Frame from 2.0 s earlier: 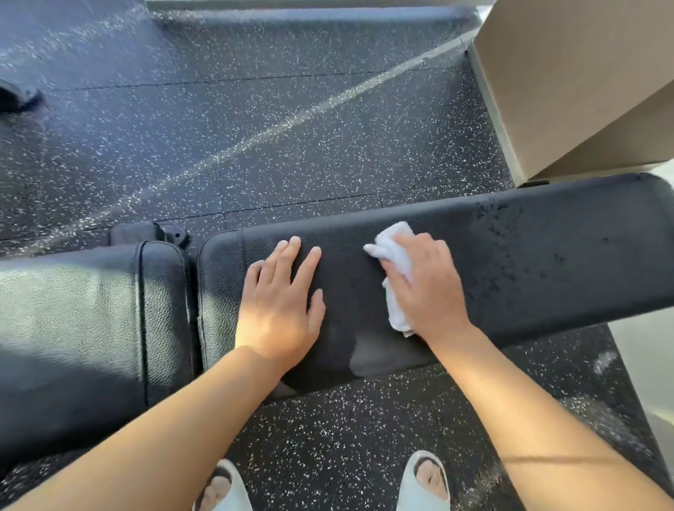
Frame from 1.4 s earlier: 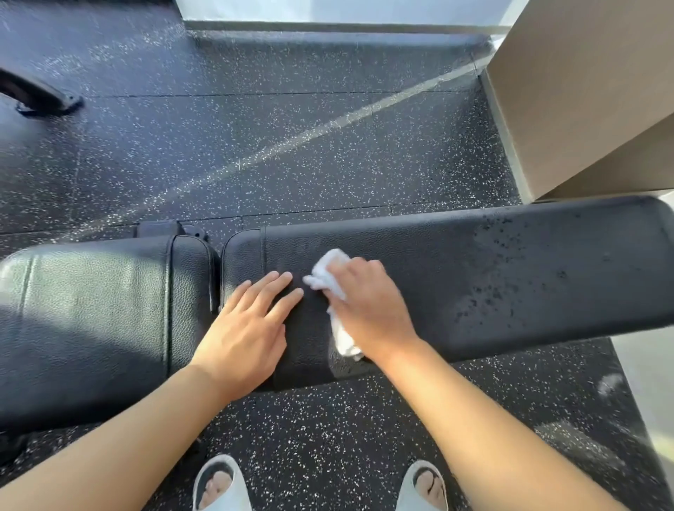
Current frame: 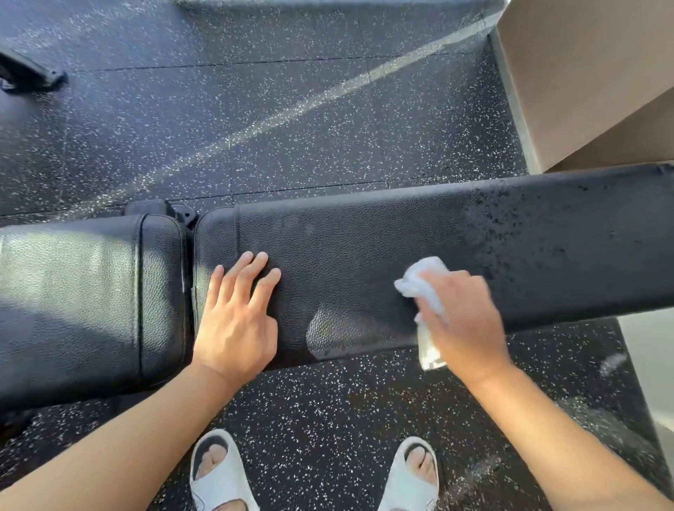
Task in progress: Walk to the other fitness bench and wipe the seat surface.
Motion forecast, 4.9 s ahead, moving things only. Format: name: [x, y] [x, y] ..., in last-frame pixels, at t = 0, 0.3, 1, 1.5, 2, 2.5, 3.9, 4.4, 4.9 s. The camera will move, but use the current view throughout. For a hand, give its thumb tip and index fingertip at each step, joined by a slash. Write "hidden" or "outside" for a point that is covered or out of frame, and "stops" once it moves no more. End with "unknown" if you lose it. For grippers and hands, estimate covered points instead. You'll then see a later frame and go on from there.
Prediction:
white cleaning cloth: [425, 297] [382, 287] [422, 242] [475, 256] [448, 294] [465, 174] [470, 252] [521, 272] [499, 269]
left hand: [263, 316]/[271, 274] [262, 316]/[272, 275] [298, 295]/[309, 267] [404, 256]/[408, 228] [405, 258]/[406, 223] [407, 258]/[407, 223] [405, 258]/[402, 223] stops
right hand: [423, 292]/[424, 282] [386, 278]/[374, 265] [419, 240]/[432, 231] [473, 252]/[470, 236] [446, 302]/[442, 275] [472, 158]/[476, 155] [468, 251]/[476, 236] [523, 265]/[529, 256] [500, 273]/[504, 251]

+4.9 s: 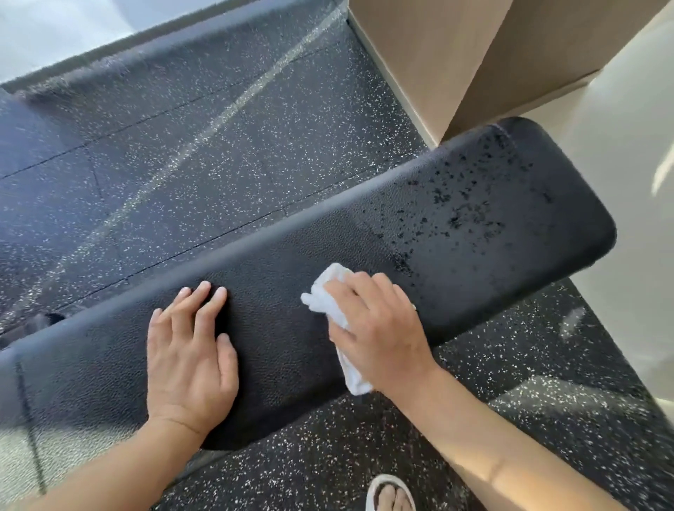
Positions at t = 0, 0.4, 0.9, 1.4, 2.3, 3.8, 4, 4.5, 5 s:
white cleaning cloth: [335, 312] [291, 314] [29, 383] [228, 317] [352, 226] [391, 216] [411, 234] [408, 221] [460, 250]
left hand: [223, 337]/[216, 294] [217, 338]/[218, 294] [16, 455]/[17, 403] [166, 401]/[164, 360] [342, 281]/[337, 243] [341, 281]/[334, 244] stops
right hand: [339, 316]/[336, 288] [291, 306]/[292, 285] [43, 375]/[39, 358] [231, 315]/[224, 293] [349, 219]/[353, 201] [392, 215]/[394, 188] [408, 237]/[412, 206] [406, 221]/[411, 195] [462, 256]/[454, 225]

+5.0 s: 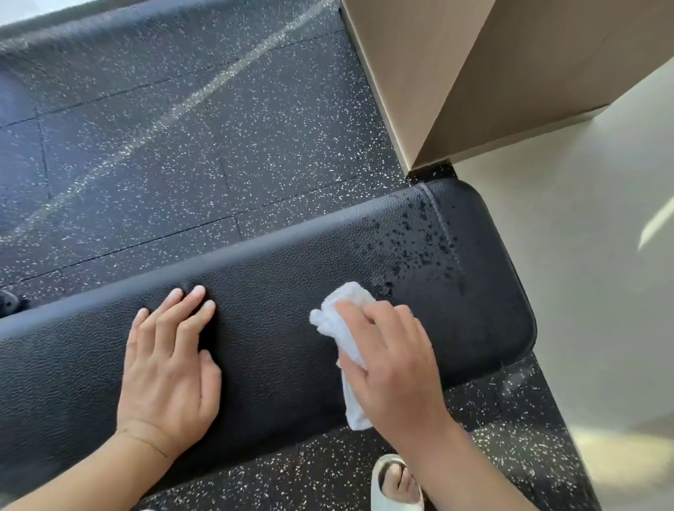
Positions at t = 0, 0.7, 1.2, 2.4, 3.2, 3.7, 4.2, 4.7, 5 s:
white cleaning cloth: [347, 337] [230, 286] [372, 210] [337, 344] [436, 305] [370, 352] [391, 375] [457, 257] [418, 181]
left hand: [205, 353]/[208, 306] [205, 354]/[208, 308] [204, 355]/[208, 307] [205, 353]/[208, 306] [200, 355]/[207, 307] [216, 347]/[229, 306] [375, 268]/[380, 227] [379, 273]/[378, 228] [378, 273]/[377, 228]
right hand: [350, 342]/[346, 307] [240, 288]/[237, 258] [369, 204]/[377, 190] [344, 346]/[340, 317] [442, 295]/[449, 285] [377, 360]/[379, 328] [405, 375]/[399, 352] [459, 254]/[466, 232] [423, 174]/[428, 166]

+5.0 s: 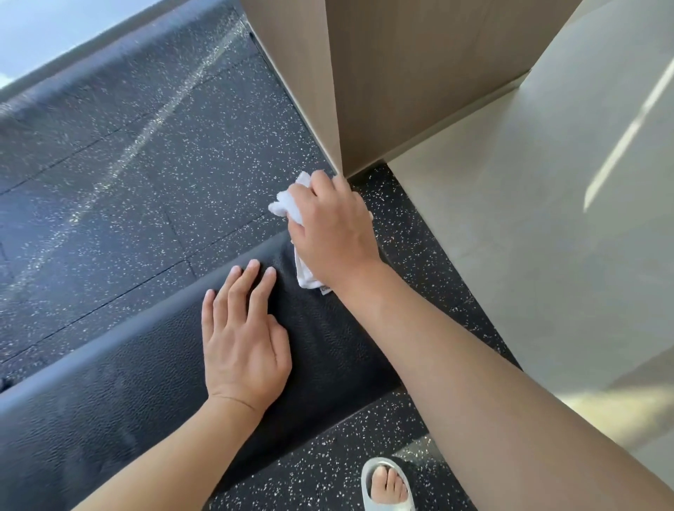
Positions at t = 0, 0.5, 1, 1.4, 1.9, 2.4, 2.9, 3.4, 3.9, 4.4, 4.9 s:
white cleaning cloth: [296, 219] [334, 285] [274, 258] [187, 339] outside [260, 350] [303, 335] [152, 313] [136, 309] [299, 226] [214, 271]
left hand: [269, 318]/[266, 273] [269, 318]/[266, 271] [273, 316]/[265, 276] [151, 415]/[161, 365] outside [91, 484]/[103, 429] [179, 363]/[171, 319] [132, 342]/[135, 316] [125, 335]/[135, 326] [178, 305]/[187, 290] [180, 302]/[188, 289]
right hand: [298, 213]/[303, 203] [340, 284]/[337, 264] [278, 256]/[275, 235] [191, 338]/[189, 314] outside [270, 357]/[257, 329] [311, 339]/[304, 311] [139, 304]/[162, 291] [121, 298]/[152, 299] [287, 204]/[306, 209] [200, 253]/[226, 262]

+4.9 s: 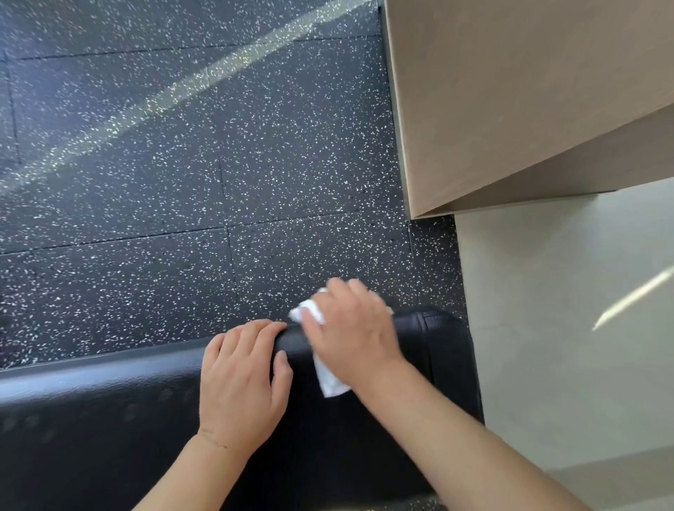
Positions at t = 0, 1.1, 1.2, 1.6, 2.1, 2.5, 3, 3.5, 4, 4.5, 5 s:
white cleaning cloth: [316, 329] outside outside [231, 344] [167, 348] [308, 332] [76, 369] outside outside outside [119, 446]
left hand: [278, 352]/[278, 329] outside outside [86, 397]/[100, 362] [143, 381]/[154, 350] [145, 379]/[155, 349] [36, 401]/[51, 365] outside outside outside [11, 463]/[35, 414]
right hand: [310, 308]/[326, 319] outside/[2, 369] outside/[5, 373] [219, 336]/[237, 332] [169, 331]/[187, 344] [305, 306]/[322, 325] [70, 344]/[95, 361] outside outside outside [131, 441]/[125, 419]

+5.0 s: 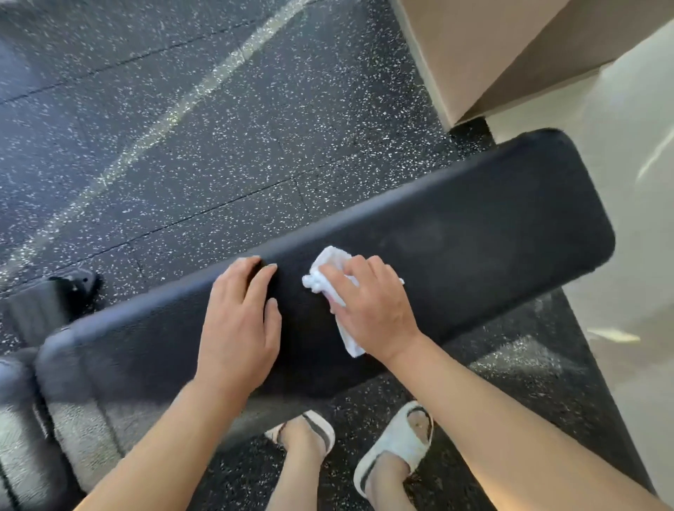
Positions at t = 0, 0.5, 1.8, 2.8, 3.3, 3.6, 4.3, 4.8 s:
white cleaning cloth: [332, 289] [558, 217] [602, 218] [584, 219] [534, 121] [611, 182] [574, 151] [572, 167]
left hand: [269, 299]/[266, 269] [460, 260]/[468, 235] [523, 245]/[539, 216] [522, 249]/[540, 220] [538, 180]/[545, 160] [551, 166]/[554, 144] [545, 168]/[549, 148] [543, 168]/[543, 148]
right hand: [340, 283]/[331, 266] [564, 211]/[567, 202] [612, 207]/[613, 203] [589, 210]/[590, 200] [535, 111]/[534, 115] [609, 171]/[599, 164] [573, 130]/[556, 138] [578, 145]/[559, 151]

